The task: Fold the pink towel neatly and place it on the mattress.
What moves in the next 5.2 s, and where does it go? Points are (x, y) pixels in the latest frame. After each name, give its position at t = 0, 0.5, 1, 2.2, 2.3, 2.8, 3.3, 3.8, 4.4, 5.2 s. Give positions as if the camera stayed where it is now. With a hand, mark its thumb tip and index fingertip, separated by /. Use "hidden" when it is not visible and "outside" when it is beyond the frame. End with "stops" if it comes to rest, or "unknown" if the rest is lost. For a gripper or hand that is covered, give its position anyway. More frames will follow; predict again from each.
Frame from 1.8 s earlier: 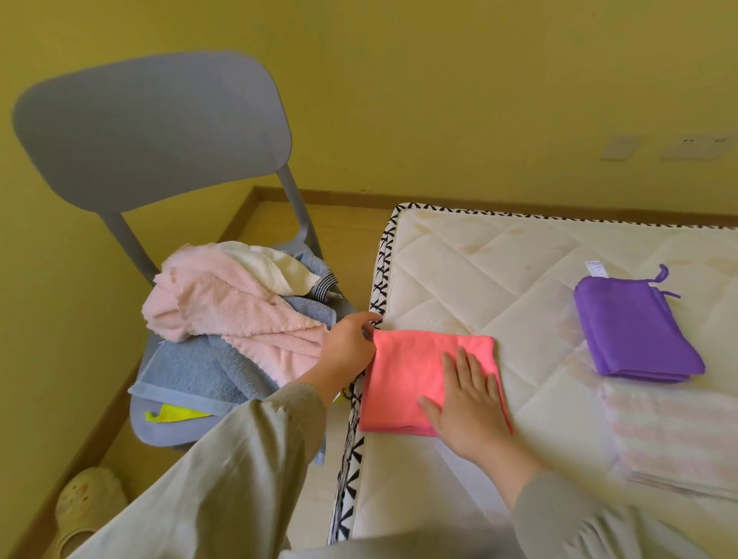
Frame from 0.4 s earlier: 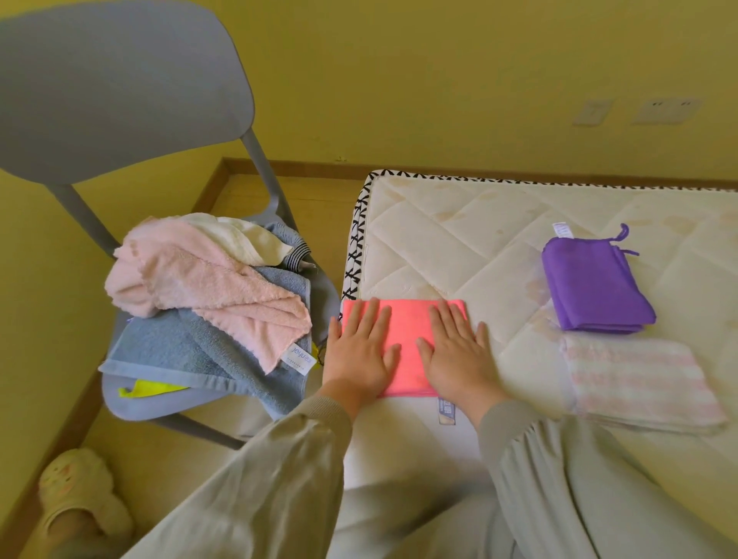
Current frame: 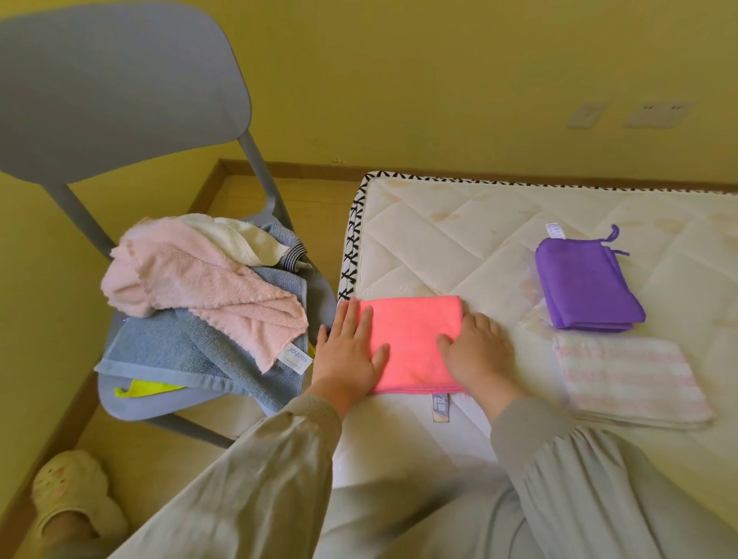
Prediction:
bright pink towel: (409, 343) (398, 338) (399, 334) (397, 364) (394, 361) (393, 347) (395, 364) (383, 366) (387, 372) (379, 374)
left hand: (383, 340)/(364, 302) (385, 320)/(359, 256) (383, 320)/(395, 305) (345, 351)/(345, 348) (347, 349)/(339, 345) (351, 345)/(350, 341) (333, 355)/(338, 352) (356, 366)/(352, 365) (353, 384)/(355, 371) (332, 348)/(332, 339)
right hand: (445, 330)/(469, 319) (424, 314)/(422, 309) (497, 197)/(444, 263) (431, 353)/(434, 347) (432, 348)/(432, 340) (426, 345)/(425, 327) (446, 365)/(436, 358) (376, 396)/(387, 343) (440, 376)/(415, 381) (380, 381)/(388, 333)

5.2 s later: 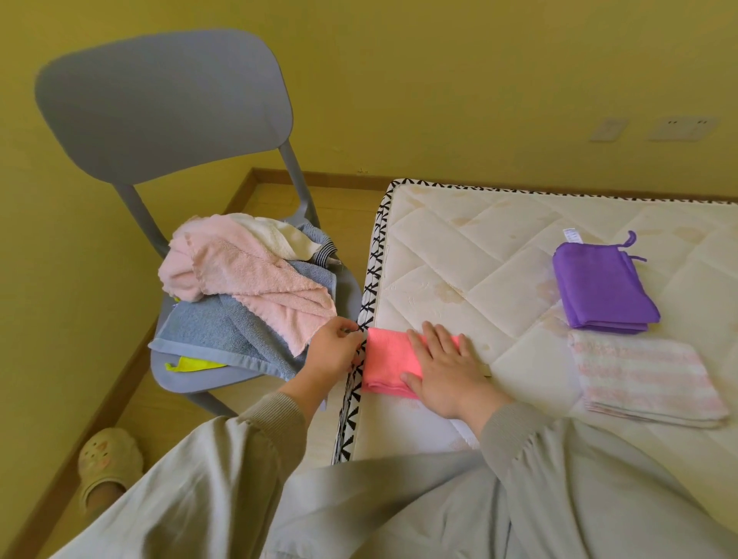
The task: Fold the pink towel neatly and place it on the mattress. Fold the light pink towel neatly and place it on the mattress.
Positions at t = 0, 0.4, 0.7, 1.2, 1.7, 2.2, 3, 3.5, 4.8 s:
bright pink towel: (401, 362) (401, 362) (406, 361) (419, 366) (415, 363) (452, 349) (654, 360) (652, 368) (632, 379)
left hand: (358, 336)/(359, 329) (379, 334)/(377, 334) (376, 334)/(383, 320) (394, 358)/(387, 321) (388, 355)/(362, 322) (423, 336)/(420, 331) (613, 366)/(590, 345) (595, 367)/(586, 331) (293, 312)/(286, 268)
right hand: (402, 368)/(411, 325) (402, 369)/(410, 326) (413, 356)/(416, 320) (431, 366)/(444, 327) (435, 358)/(445, 353) (476, 329)/(480, 337) (709, 346)/(702, 363) (696, 365)/(713, 355) (351, 292)/(358, 269)

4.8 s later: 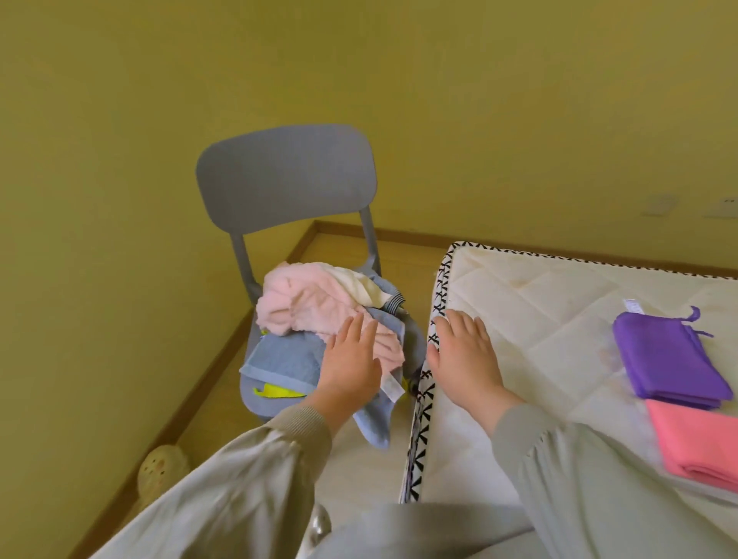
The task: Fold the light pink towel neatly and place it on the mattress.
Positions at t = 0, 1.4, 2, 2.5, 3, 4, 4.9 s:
light pink towel: (321, 304) (340, 273) (435, 239) (479, 298) (479, 272) (527, 352) (445, 333)
left hand: (375, 353)/(371, 314) (313, 228)/(314, 237) (378, 92)/(409, 82) (411, 83)/(426, 76) (295, 62)/(333, 54) (446, 182)/(456, 215) (367, 148)/(376, 174)
right hand: (429, 341)/(434, 320) (359, 249)/(354, 253) (491, 110)/(490, 117) (687, 15)/(687, 64) (664, 29)/outside (544, 130)/(580, 175) (660, 233)/(627, 247)

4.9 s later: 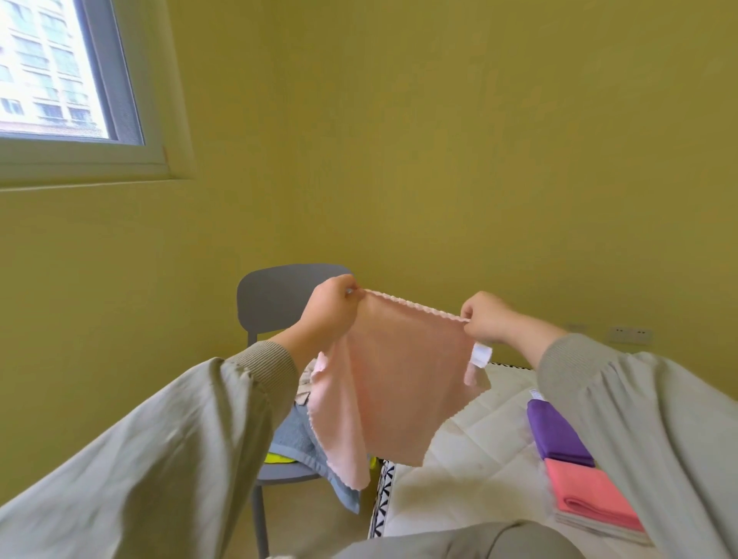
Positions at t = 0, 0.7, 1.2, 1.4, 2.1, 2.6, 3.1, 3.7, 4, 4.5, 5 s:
light pink towel: (392, 378) (394, 404) (397, 374) (404, 390) (406, 402) (424, 368) (446, 423) (445, 445) (442, 462) (443, 465) (447, 469)
left hand: (357, 287)/(360, 296) (367, 322)/(355, 315) (328, 306)/(337, 317) (333, 319)/(337, 330) (325, 311)/(314, 328) (344, 299)/(343, 311) (371, 333)/(367, 347) (379, 385)/(373, 393) (365, 448)/(366, 447) (356, 485)/(366, 483) (415, 464)/(416, 463)
right hand: (478, 326)/(466, 331) (489, 331)/(485, 338) (479, 325)/(461, 317) (501, 326)/(485, 321) (500, 338)/(503, 348) (518, 311)/(514, 313) (520, 341)/(515, 346) (519, 404)/(513, 405) (525, 476)/(518, 473) (528, 507)/(518, 502) (499, 469)/(502, 472)

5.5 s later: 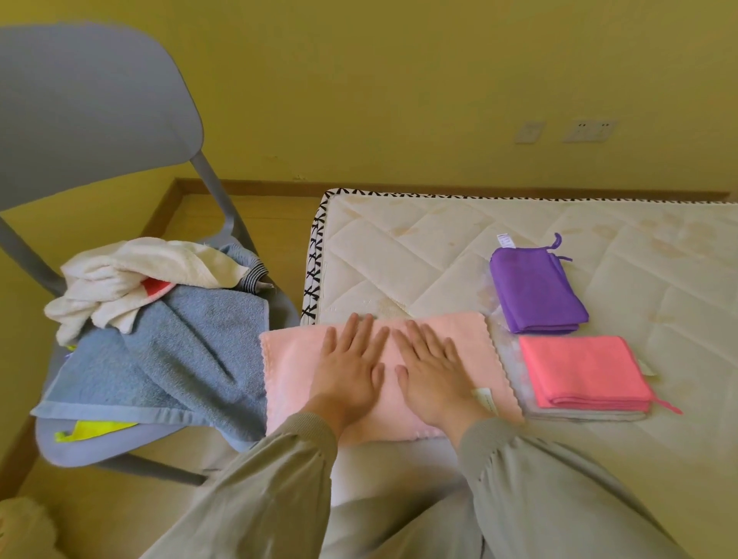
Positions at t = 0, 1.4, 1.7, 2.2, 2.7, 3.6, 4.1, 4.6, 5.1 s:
light pink towel: (389, 376) (382, 378) (374, 388) (343, 358) (297, 252) (340, 176) (125, 362) (223, 346) (248, 330)
left hand: (381, 359)/(383, 322) (400, 366)/(396, 333) (374, 303)/(379, 255) (341, 141)/(328, 171) unknown
right hand: (398, 361)/(398, 324) (470, 317)/(479, 332) (399, 290)/(410, 294) (334, 163)/(380, 175) (575, 71)/(580, 141) unknown

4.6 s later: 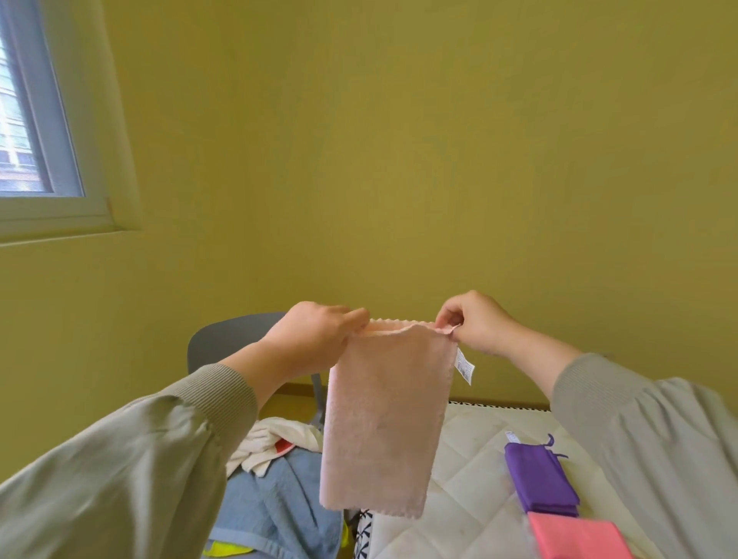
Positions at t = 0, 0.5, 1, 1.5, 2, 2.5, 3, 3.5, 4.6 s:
light pink towel: (386, 415) (385, 420) (375, 402) (411, 439) (421, 491) (413, 501) (415, 501) (417, 517) (424, 527)
left hand: (342, 322)/(357, 325) (338, 319)/(356, 318) (330, 308)/(352, 305) (346, 360)/(352, 360) (370, 395)/(372, 395) (375, 414)/(382, 416) (376, 436)/(377, 440) (372, 528)/(389, 522) (388, 515)/(373, 495)
right hand: (458, 333)/(438, 335) (456, 337)/(453, 340) (451, 338)/(453, 336) (459, 347)/(461, 355) (455, 393)/(456, 401) (438, 416)/(433, 419) (451, 435)/(445, 441) (465, 543)/(460, 532) (470, 521)/(476, 499)

